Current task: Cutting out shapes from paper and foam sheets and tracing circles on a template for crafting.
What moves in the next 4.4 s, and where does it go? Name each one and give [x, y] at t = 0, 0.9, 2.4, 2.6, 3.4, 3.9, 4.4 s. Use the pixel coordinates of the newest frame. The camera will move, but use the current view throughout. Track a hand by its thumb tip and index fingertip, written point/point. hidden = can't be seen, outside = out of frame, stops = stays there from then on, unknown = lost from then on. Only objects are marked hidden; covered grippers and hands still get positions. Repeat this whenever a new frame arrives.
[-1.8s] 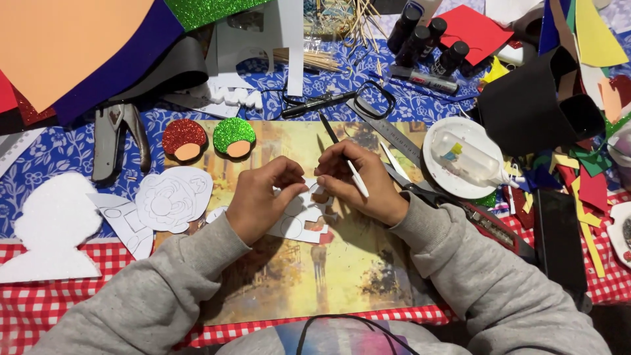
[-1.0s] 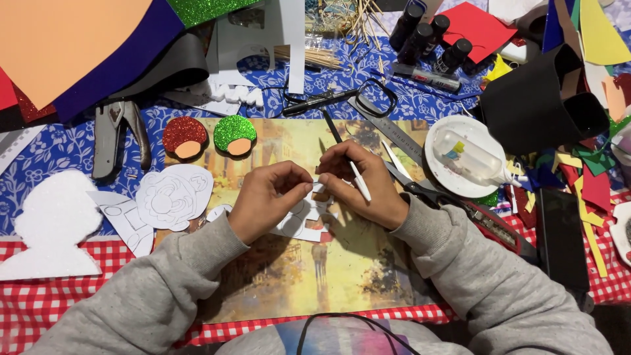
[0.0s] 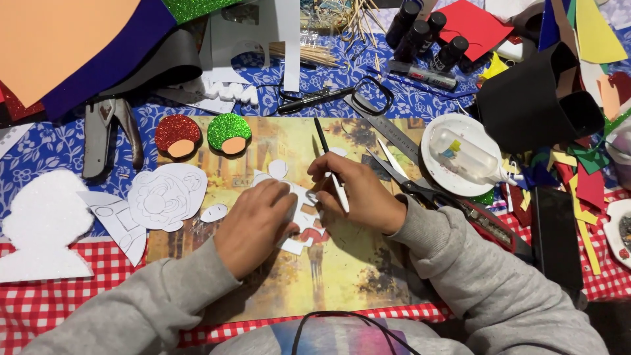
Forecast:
black pen with white cap: [331, 166] [325, 166] [327, 200] [326, 199] [350, 174] [345, 178] [343, 180]
left hand: [295, 231]/[292, 203] [299, 238]/[298, 195] [294, 240]/[295, 195] [291, 237]/[296, 197] [287, 241]/[296, 196] stops
right hand: [320, 194]/[314, 174] [306, 194]/[310, 174] [323, 213]/[309, 200] [328, 213]/[308, 198] [322, 182]/[316, 176] [317, 190]/[316, 188] [315, 192]/[314, 188]

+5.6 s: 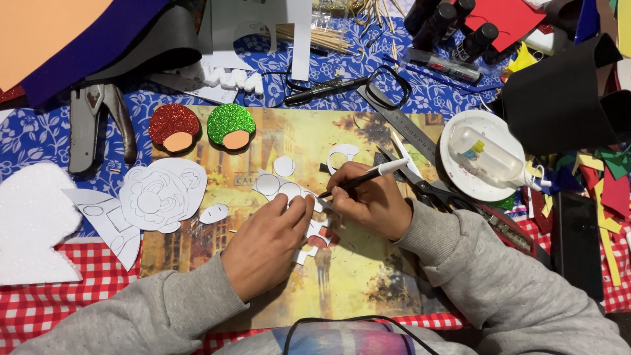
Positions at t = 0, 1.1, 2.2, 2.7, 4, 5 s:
black pen with white cap: [363, 178] [361, 180] [376, 170] [370, 185] [347, 196] [417, 204]
left hand: [292, 242]/[303, 207] [293, 242]/[305, 200] [304, 238]/[309, 201] [289, 188]/[310, 185] [303, 185]/[309, 180] [312, 182]/[299, 172]
right hand: [336, 194]/[335, 190] [334, 196]/[333, 190] [345, 188]/[342, 186] [344, 195]/[336, 190] [330, 204]/[328, 189] [367, 193]/[353, 182]

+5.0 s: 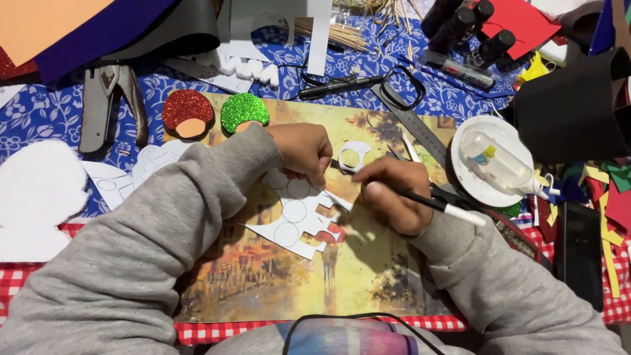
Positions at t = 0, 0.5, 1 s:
black pen with white cap: [419, 200] [373, 218] [383, 201]
right hand: [376, 189]/[361, 182] [335, 215]/[334, 201] [349, 201]/[346, 196]

